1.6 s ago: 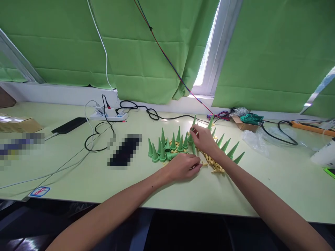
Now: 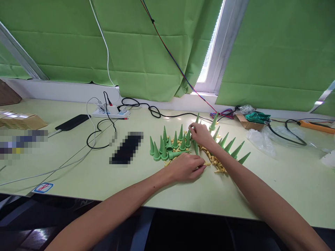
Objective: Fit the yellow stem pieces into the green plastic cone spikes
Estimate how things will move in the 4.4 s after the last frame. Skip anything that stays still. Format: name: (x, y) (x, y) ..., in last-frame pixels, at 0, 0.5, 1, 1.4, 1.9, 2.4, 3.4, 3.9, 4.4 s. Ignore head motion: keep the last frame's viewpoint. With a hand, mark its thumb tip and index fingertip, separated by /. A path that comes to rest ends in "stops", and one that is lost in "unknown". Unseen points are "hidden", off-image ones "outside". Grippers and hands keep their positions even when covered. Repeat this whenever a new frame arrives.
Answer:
green plastic cone spike: (188, 140) (188, 140) (188, 140) (190, 140) (199, 147) (195, 146) (199, 148) stops
yellow stem piece: (207, 165) (207, 165) (207, 165) (207, 165) (207, 165) (207, 165) (202, 160) (200, 157) (198, 155)
left hand: (204, 167)/(196, 172) (204, 167)/(197, 171) (204, 167)/(197, 172) (204, 167)/(196, 172) (200, 153)/(196, 150) (199, 149)/(190, 153) (197, 151)/(190, 155) stops
right hand: (190, 128)/(189, 131) (191, 125)/(190, 126) (188, 132)/(189, 135) (190, 132)/(193, 139) (202, 137)/(202, 143) (210, 135)/(205, 136) (201, 159)/(205, 159) (200, 159)/(201, 160) (198, 155)/(200, 159)

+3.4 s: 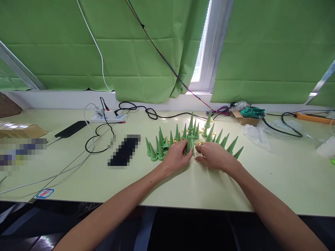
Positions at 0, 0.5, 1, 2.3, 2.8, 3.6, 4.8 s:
green plastic cone spike: (188, 146) (188, 146) (188, 146) (183, 140) (183, 139) (186, 141) (186, 143)
yellow stem piece: (198, 157) (196, 155) (193, 153) (191, 140) (190, 140) hidden (192, 143)
left hand: (192, 150)/(186, 153) (192, 150)/(185, 153) (191, 149)/(184, 153) (188, 137)/(179, 147) (189, 139)/(179, 149) (192, 143)/(184, 151) (191, 146)/(188, 150)
right hand: (198, 157)/(202, 157) (197, 157)/(197, 158) (195, 154)/(197, 157) (194, 139)/(191, 140) stops

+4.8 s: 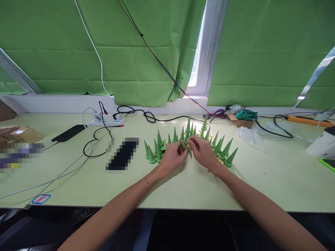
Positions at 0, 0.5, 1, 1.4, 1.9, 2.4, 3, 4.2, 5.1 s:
right hand: (190, 141)/(189, 144) (190, 142)/(189, 145) (190, 142)/(190, 145) (189, 142)/(187, 141) (190, 142)/(187, 142) (189, 143)/(188, 146) (189, 142)/(192, 149) (189, 140)/(197, 150) (189, 140)/(198, 150)

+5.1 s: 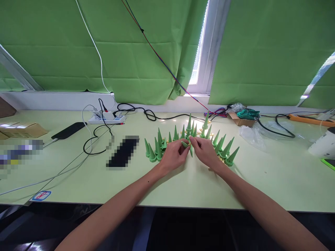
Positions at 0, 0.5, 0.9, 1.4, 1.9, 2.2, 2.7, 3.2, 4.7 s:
right hand: (190, 138)/(198, 149) (190, 139)/(187, 137) (190, 139)/(189, 142) (190, 138)/(194, 146) (191, 138)/(199, 148) (191, 138)/(198, 147) (190, 139)/(197, 148) (191, 137)/(196, 147) (190, 139)/(197, 150)

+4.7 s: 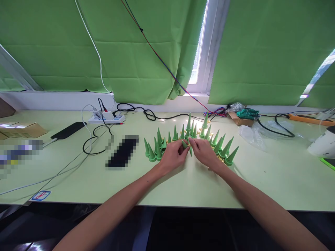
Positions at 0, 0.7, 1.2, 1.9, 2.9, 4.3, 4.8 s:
green plastic cone spike: (184, 144) (181, 140) (182, 142) (186, 146) (186, 145) (192, 148) (189, 139)
left hand: (189, 148)/(187, 151) (189, 142)/(186, 144) (189, 145)/(183, 151) (190, 150)/(187, 154) (189, 148)/(190, 149) (190, 140)/(186, 146) (193, 146)/(189, 143)
right hand: (189, 139)/(196, 150) (189, 139)/(188, 141) (189, 139)/(192, 145) (189, 138)/(198, 147) (190, 139)/(197, 149) (194, 134)/(198, 145) (194, 134)/(199, 146)

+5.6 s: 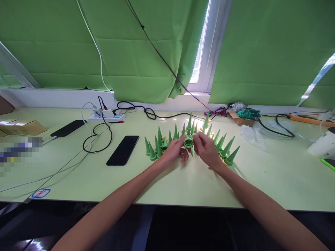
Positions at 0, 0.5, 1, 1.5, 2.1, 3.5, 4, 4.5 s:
green plastic cone spike: (188, 142) (189, 142) (190, 143) (191, 138) (190, 143) (190, 135) (188, 140) (188, 142)
left hand: (187, 134)/(190, 148) (190, 137)/(188, 146) (193, 143)/(187, 147) (187, 136)/(186, 141) (188, 137)/(187, 152) (193, 143)/(188, 141) (184, 130)/(190, 149) (187, 133)/(190, 148)

